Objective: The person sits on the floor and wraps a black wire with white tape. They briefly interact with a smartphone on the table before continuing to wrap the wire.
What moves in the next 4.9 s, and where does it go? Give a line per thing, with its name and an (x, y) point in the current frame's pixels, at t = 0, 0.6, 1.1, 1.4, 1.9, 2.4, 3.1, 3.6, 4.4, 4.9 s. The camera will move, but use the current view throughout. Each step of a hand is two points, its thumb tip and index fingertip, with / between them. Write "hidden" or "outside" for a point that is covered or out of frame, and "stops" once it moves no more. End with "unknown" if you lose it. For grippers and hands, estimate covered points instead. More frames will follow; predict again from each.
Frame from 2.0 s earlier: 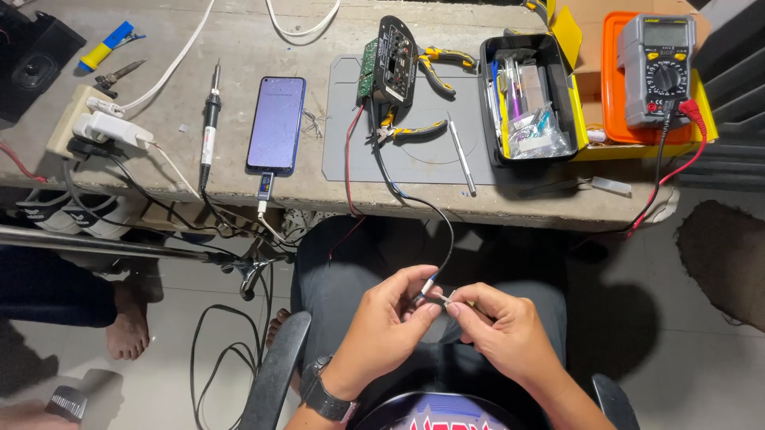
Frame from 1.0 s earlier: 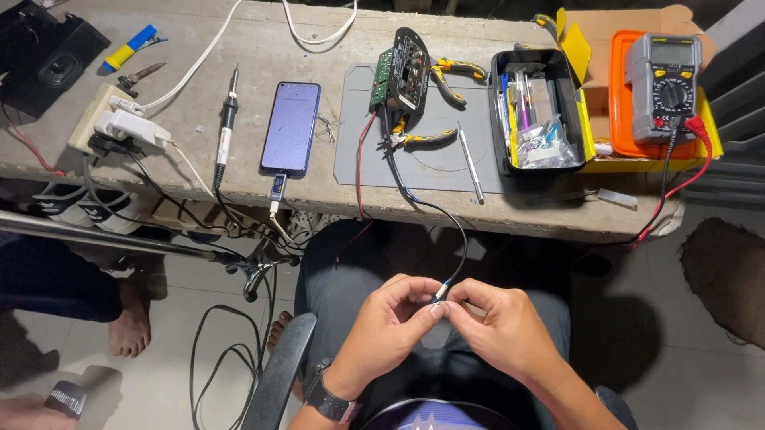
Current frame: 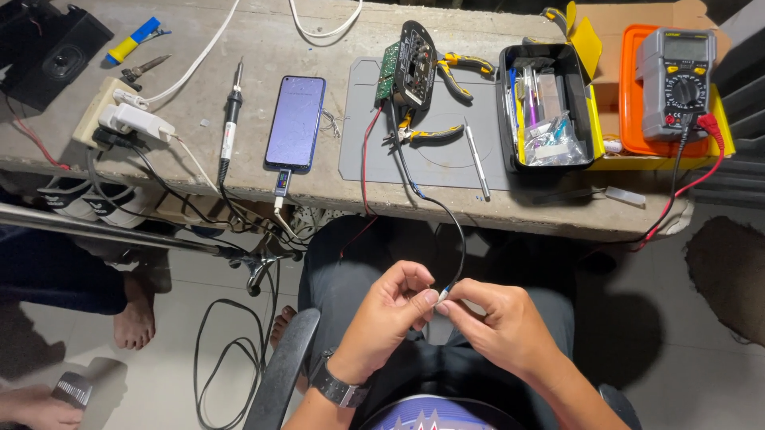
black wire: (463, 248) (464, 245) (469, 243) (467, 239) (464, 239) (458, 239) (462, 224) (460, 228) (466, 238) (468, 241)
roll of white masking tape: hidden hidden hidden (442, 281) (429, 270) (411, 261) (419, 263) (407, 270) (477, 309) (463, 298)
left hand: (436, 294)/(432, 284) (442, 304)/(438, 303) (432, 297)/(438, 296) (430, 297)/(435, 297) (430, 297)/(435, 297) (439, 314)/(420, 274) (442, 308)/(430, 274) (423, 301)/(403, 305) (435, 298)/(440, 293) (439, 302)/(440, 298)
right hand: (441, 306)/(448, 317) (444, 300)/(443, 309) (447, 303)/(445, 310) (447, 292)/(441, 301) (445, 289)/(437, 288) (432, 288)/(424, 281) (425, 292)/(428, 247) (425, 307)/(431, 264) (494, 339)/(486, 335) (453, 313)/(453, 311)

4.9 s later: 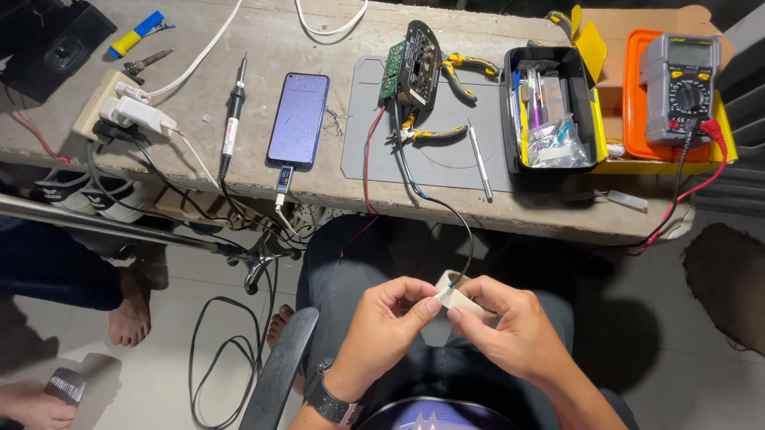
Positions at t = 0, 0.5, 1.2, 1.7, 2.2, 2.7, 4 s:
black wire: (470, 241) (474, 243) (451, 238) (453, 237) (453, 233) (451, 226) (470, 237)
roll of white masking tape: (464, 299) (460, 292) (438, 267) (420, 261) (424, 258) (424, 277) (455, 307)
left hand: (440, 302)/(441, 298) (440, 296)/(442, 302) (427, 292)/(434, 312) (432, 301)/(434, 311) (441, 302)/(438, 313) (415, 296)/(416, 306) (426, 293)/(425, 299)
right hand: (454, 313)/(453, 311) (453, 304)/(458, 305) (447, 298)/(438, 284) (450, 294)/(458, 249) (435, 292)/(434, 288) (441, 316)/(436, 302) (443, 285)/(440, 293)

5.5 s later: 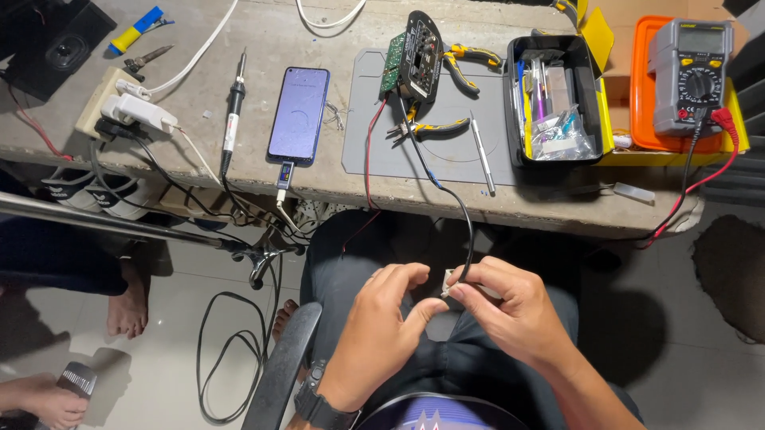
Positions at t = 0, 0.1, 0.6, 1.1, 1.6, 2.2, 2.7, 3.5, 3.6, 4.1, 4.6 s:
black wire: (470, 233) (460, 235) (444, 236) (431, 229) (429, 229) (409, 230) (405, 229) (396, 234) (392, 234) (401, 229) (401, 231)
roll of white masking tape: (457, 284) (448, 284) (462, 283) (465, 275) (455, 265) (437, 257) (427, 293) (445, 333) (450, 333) (478, 309) (481, 309)
left hand: (441, 302)/(430, 279) (453, 310)/(444, 280) (459, 303)/(447, 301) (441, 288)/(433, 287) (437, 277)/(441, 271) (423, 272)/(425, 264) (436, 293)/(440, 285) (437, 273)/(430, 293) (436, 274)/(434, 286) (438, 267)/(440, 286) (434, 277)/(443, 280)
right hand: (456, 287)/(447, 286) (450, 293)/(438, 293) (467, 295)/(468, 283) (458, 290)/(454, 279) (449, 277)/(447, 273) (431, 298)/(438, 276) (449, 299)/(438, 297) (449, 311)/(439, 294) (441, 306)/(439, 301) (471, 274)/(469, 272) (464, 278)/(458, 278)

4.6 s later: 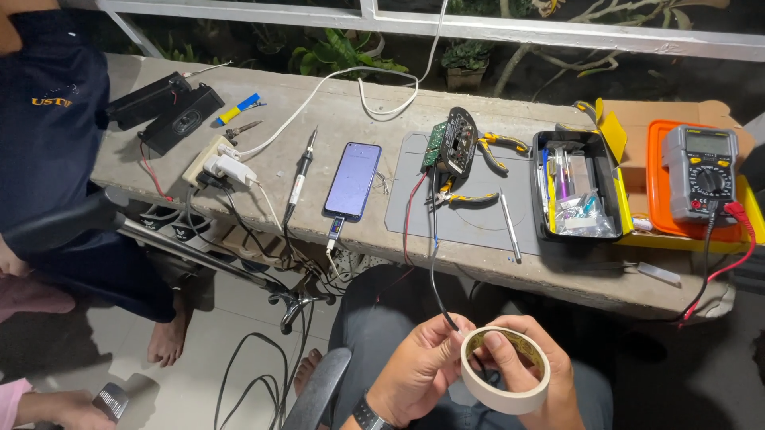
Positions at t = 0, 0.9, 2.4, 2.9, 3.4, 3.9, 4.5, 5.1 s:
black wire: (434, 287) (432, 276) (423, 278) (426, 280) (430, 283) (431, 281) (442, 278) (463, 263)
roll of white masking tape: (504, 369) (509, 339) (456, 348) (505, 363) (490, 322) (458, 359) (480, 375) (513, 357)
left hand: (461, 332)/(469, 337) (454, 322)/(452, 314) (454, 323)/(452, 322) (463, 326)/(458, 321) (465, 335)/(460, 331) (458, 325)/(457, 326) stops
right hand: (489, 337)/(484, 337) (513, 313)/(495, 316) (470, 350)/(459, 340) (504, 339)/(497, 336) (478, 341)/(468, 338) (491, 350)/(498, 320) (472, 351)/(469, 333) (478, 341)/(482, 344)

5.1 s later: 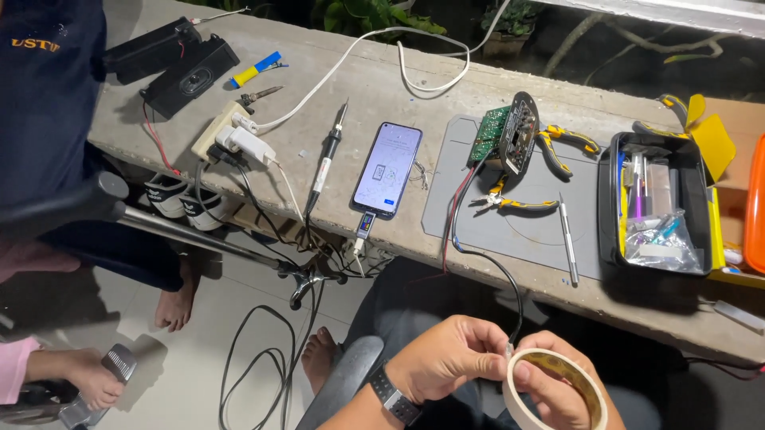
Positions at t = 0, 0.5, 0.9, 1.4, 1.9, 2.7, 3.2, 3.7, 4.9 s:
black wire: (515, 287) (512, 265) (507, 243) (518, 252) (531, 262) (536, 266) (539, 263) (541, 260) (550, 304)
roll of white masking tape: (555, 389) (548, 367) (503, 320) (495, 307) hidden hidden hidden hidden hidden
left hand: (506, 366)/(507, 356) (508, 321)/(507, 327) (488, 293)/(491, 303) (475, 300)/(475, 306) (465, 316)/(483, 301) (470, 325)/(482, 321) unknown
right hand: (516, 367)/(519, 368) (527, 337)/(527, 344) (558, 328)/(504, 284) (502, 317)/(483, 283) (409, 223)/(366, 192) (411, 216)/(368, 193) (415, 219)/(369, 189) (410, 211)/(375, 176) (532, 363)/(523, 355)

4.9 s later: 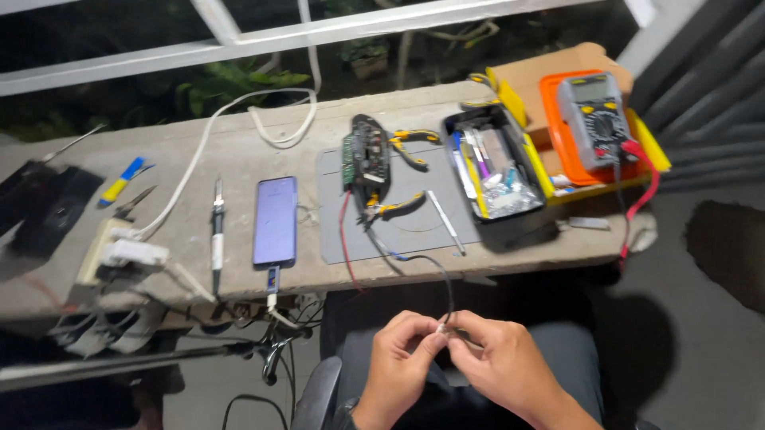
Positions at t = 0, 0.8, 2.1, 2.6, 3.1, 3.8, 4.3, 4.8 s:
black wire: (448, 284) (454, 278) (431, 275) (390, 279) (386, 284) (416, 298) (424, 291) (406, 276)
roll of white masking tape: hidden (454, 348) (474, 328) (464, 339) (467, 341) (484, 349) (459, 304) (427, 310)
left hand: (444, 334)/(444, 335) (438, 340)/(436, 347) (417, 334)/(415, 330) (379, 322)/(373, 301) (398, 324)/(396, 327) (442, 345)/(425, 352) (438, 356)/(430, 366) (406, 355)/(413, 353)
right hand: (454, 343)/(445, 339) (456, 336)/(462, 350) (478, 323)/(478, 326) (460, 345)/(460, 344) (460, 350)/(458, 345) (473, 354)/(474, 334) (432, 325)/(462, 278) (398, 322)/(429, 282)

